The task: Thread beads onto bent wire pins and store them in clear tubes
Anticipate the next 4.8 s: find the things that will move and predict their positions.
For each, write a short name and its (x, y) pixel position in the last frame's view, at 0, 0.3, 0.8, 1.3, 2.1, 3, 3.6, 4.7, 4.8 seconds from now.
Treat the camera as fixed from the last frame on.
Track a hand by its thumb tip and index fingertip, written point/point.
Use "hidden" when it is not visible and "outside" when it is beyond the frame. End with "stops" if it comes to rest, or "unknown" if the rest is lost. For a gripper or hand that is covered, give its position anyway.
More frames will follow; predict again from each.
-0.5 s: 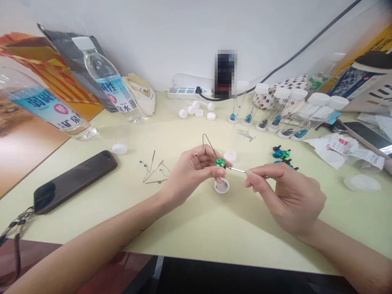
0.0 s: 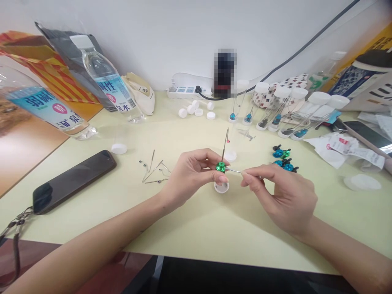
left hand: (230, 181)/(226, 170) (230, 183)/(223, 173) (225, 172)/(227, 170) (229, 175)/(226, 174) (227, 174)/(227, 170) (227, 167)/(228, 170) (227, 171)/(228, 170) stops
right hand: (250, 177)/(247, 181) (248, 177)/(245, 180) (249, 177)/(248, 181) (251, 177)/(245, 183) (243, 171)/(243, 179) (247, 173)/(240, 171) (249, 170)/(243, 174) (246, 167)/(238, 161) (244, 169)/(241, 162)

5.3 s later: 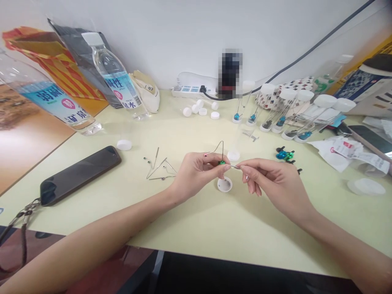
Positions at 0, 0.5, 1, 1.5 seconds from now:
green bead on bent wire pin: (222, 162) (217, 155) (222, 162) (222, 161)
small metal hex key: (236, 167) (233, 158) (238, 168) (236, 165)
left hand: (232, 169)/(232, 169) (226, 160)/(228, 164) (231, 168)/(232, 172) (230, 168)/(232, 170)
right hand: (246, 169)/(238, 175) (252, 169)/(239, 163) (253, 166)/(241, 157) (253, 169)/(240, 170)

